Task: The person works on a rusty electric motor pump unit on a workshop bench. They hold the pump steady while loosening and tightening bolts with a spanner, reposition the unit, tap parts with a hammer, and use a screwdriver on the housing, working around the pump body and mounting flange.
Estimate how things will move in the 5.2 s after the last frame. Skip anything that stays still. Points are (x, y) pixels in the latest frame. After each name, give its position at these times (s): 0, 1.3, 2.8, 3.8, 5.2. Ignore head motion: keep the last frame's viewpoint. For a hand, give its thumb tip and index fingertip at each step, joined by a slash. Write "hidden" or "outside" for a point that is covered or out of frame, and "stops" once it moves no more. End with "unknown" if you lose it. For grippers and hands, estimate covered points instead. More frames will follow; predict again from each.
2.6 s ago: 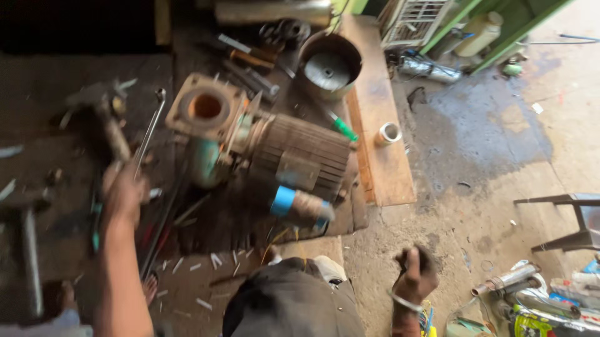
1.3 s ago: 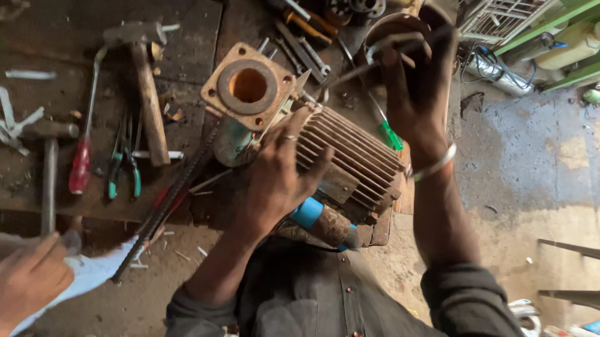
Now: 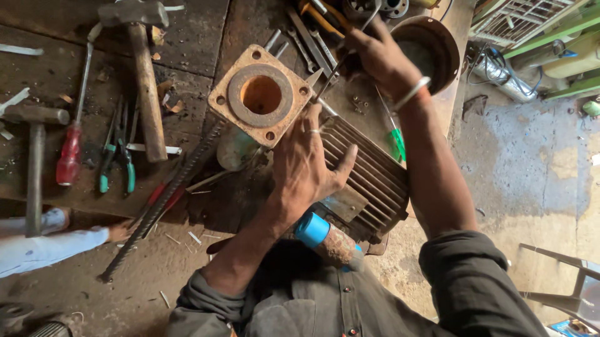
double-ended ring spanner: (345, 56) (416, 199) (421, 195) (441, 230) (403, 310)
rusty electric motor pump: (319, 159) (299, 154) (297, 150) (292, 156) (281, 143)
left hand: (352, 148)/(315, 99) (298, 111)/(312, 108) (304, 105)/(319, 99) (303, 113)/(320, 103) (290, 111)/(308, 98)
right hand: (344, 32)/(344, 15) (421, 198)/(423, 181) (423, 195)/(426, 178) (456, 229)/(450, 216) outside/(388, 324)

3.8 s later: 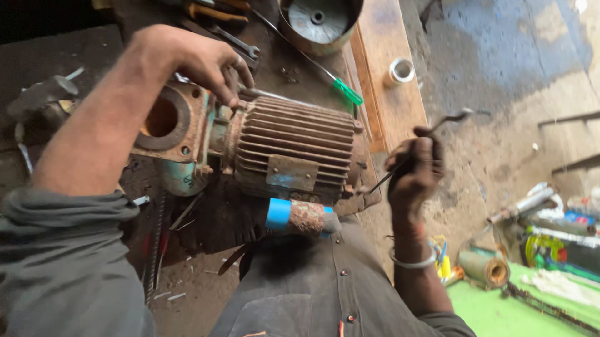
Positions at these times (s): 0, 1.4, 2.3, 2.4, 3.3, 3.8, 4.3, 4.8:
double-ended ring spanner: (412, 150) (386, 246) (408, 250) (401, 255) (337, 247) (339, 240) (339, 231) (363, 236)
rusty electric motor pump: (262, 150) (249, 146) (248, 143) (248, 142) (233, 138) (233, 139) (237, 142) (249, 142)
left hand: (229, 109)/(246, 90) (219, 113)/(234, 92) (226, 113)/(239, 88) (222, 114)/(238, 86) (211, 105)/(217, 86) (211, 107)/(218, 90) (215, 107)/(227, 90) (217, 112)/(231, 93)
right hand: (425, 142)/(415, 133) (435, 318)/(385, 263) (476, 296)/(418, 279) (448, 271)/(407, 279) (334, 250)/(334, 225) (333, 240)/(343, 207) (335, 240)/(342, 208) (352, 227)/(357, 216)

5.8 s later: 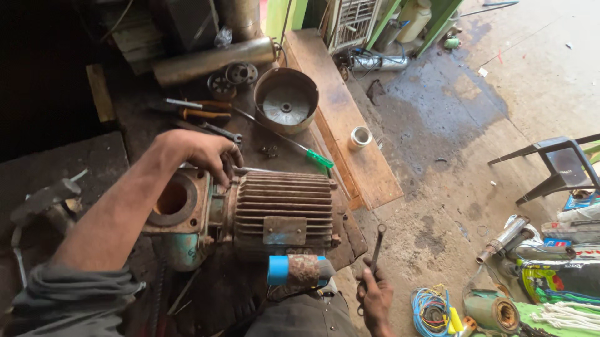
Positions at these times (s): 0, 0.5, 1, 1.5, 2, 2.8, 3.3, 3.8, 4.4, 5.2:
double-ended ring spanner: (373, 264) (362, 264) (358, 259) (356, 263) (344, 259) (341, 264) (347, 265) (349, 267) (352, 264) (353, 263)
rusty electric motor pump: (255, 213) (255, 212) (256, 211) (254, 212) (230, 213) (232, 213) (254, 213) (255, 213) (256, 212) (260, 212)
left hand: (224, 186)/(237, 171) (221, 187)/(232, 175) (222, 185)/(237, 171) (219, 190)/(233, 170) (213, 193)/(223, 179) (212, 189)/(218, 176) (216, 187)/(229, 173) (219, 185)/(227, 168) (217, 191)/(230, 172) (219, 183)/(227, 167)
right hand: (366, 271)/(365, 261) (354, 272)/(353, 262) (349, 266)/(351, 256) (347, 268)/(348, 258) (337, 272)/(343, 263) (337, 267)/(342, 261) (339, 263)/(344, 259) (341, 259)/(345, 258) (343, 256)/(347, 255) (341, 255)/(346, 250)

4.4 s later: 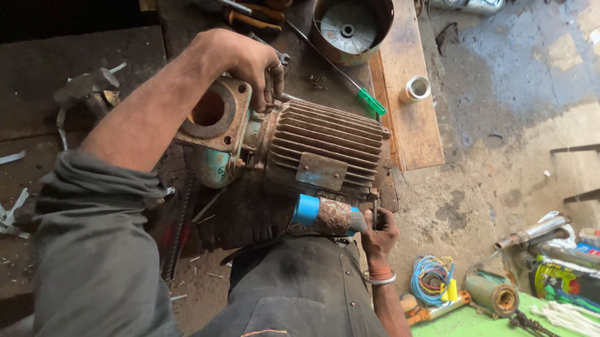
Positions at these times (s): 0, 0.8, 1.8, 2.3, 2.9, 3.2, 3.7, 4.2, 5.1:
double-ended ring spanner: (375, 220) (377, 220) (280, 225) (256, 215) (252, 217) (247, 215) (245, 218) (242, 199) (228, 125)
left hand: (256, 113)/(272, 95) (258, 105)/(269, 89) (260, 195)/(257, 181) (251, 191)/(248, 169) (260, 228)/(243, 175) (247, 231)/(242, 173) (240, 242)/(242, 173) (219, 196)/(215, 171) (220, 172)/(214, 137)
right hand: (368, 210)/(373, 210) (367, 209)/(373, 206) (288, 242)/(279, 222) (251, 227)/(252, 205) (260, 220)/(249, 198) (252, 212)/(239, 196) (245, 206)/(227, 195) (238, 210)/(226, 224) (230, 144)/(265, 99)

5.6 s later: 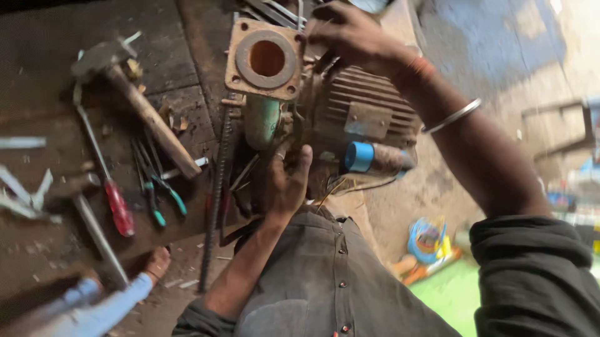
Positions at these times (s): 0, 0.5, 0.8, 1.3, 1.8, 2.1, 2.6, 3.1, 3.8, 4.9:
double-ended ring spanner: (301, 23) (313, 20) (374, 13) (404, 72) (402, 77) (402, 77) (397, 76) (395, 79) (390, 80) (390, 87)
rusty electric motor pump: (330, 103) (327, 98) (326, 98) (327, 100) (322, 103) (323, 102) (316, 101) (317, 104) (307, 106) (295, 109)
left hand: (310, 148)/(304, 138) (293, 116)/(289, 111) (300, 121)/(295, 115) (291, 117)/(291, 124) (289, 121)/(290, 121) (292, 124)/(287, 120) (286, 118)/(284, 123) (279, 117)/(280, 123) (273, 120)/(276, 133) (265, 117)/(263, 121)
right hand: (312, 22)/(307, 19) outside/(294, 8) outside (448, 54)/(442, 50) (446, 59)/(439, 53) (443, 60)/(438, 55) (437, 60)/(431, 54) (433, 63)/(428, 55) (424, 64)/(420, 57) (421, 72)/(420, 64)

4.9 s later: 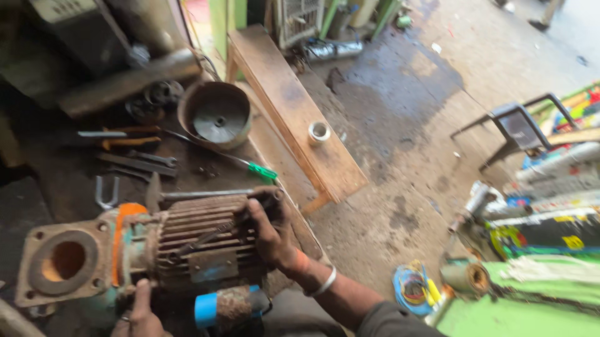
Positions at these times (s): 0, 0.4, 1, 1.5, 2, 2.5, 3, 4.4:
double-ended ring spanner: (228, 225) (228, 224) (243, 208) (251, 201) (249, 204) (247, 205) (252, 204) (231, 248)
rusty electric motor pump: (173, 248) (176, 251) (192, 240) (187, 240) (191, 238) stops
left hand: (134, 273)/(140, 273) (144, 284)/(156, 290) (151, 270)/(155, 266) (143, 266)/(149, 261) (157, 267)/(165, 262) (156, 271)/(164, 266) (158, 268)/(165, 263) (146, 279)/(164, 275)
right hand: (253, 202)/(252, 194) (255, 199)/(254, 191) (268, 185)/(266, 179) (274, 180)/(272, 174) (273, 182)/(271, 176) (270, 183)/(268, 179) (276, 183)/(276, 178) (254, 240)/(264, 232)

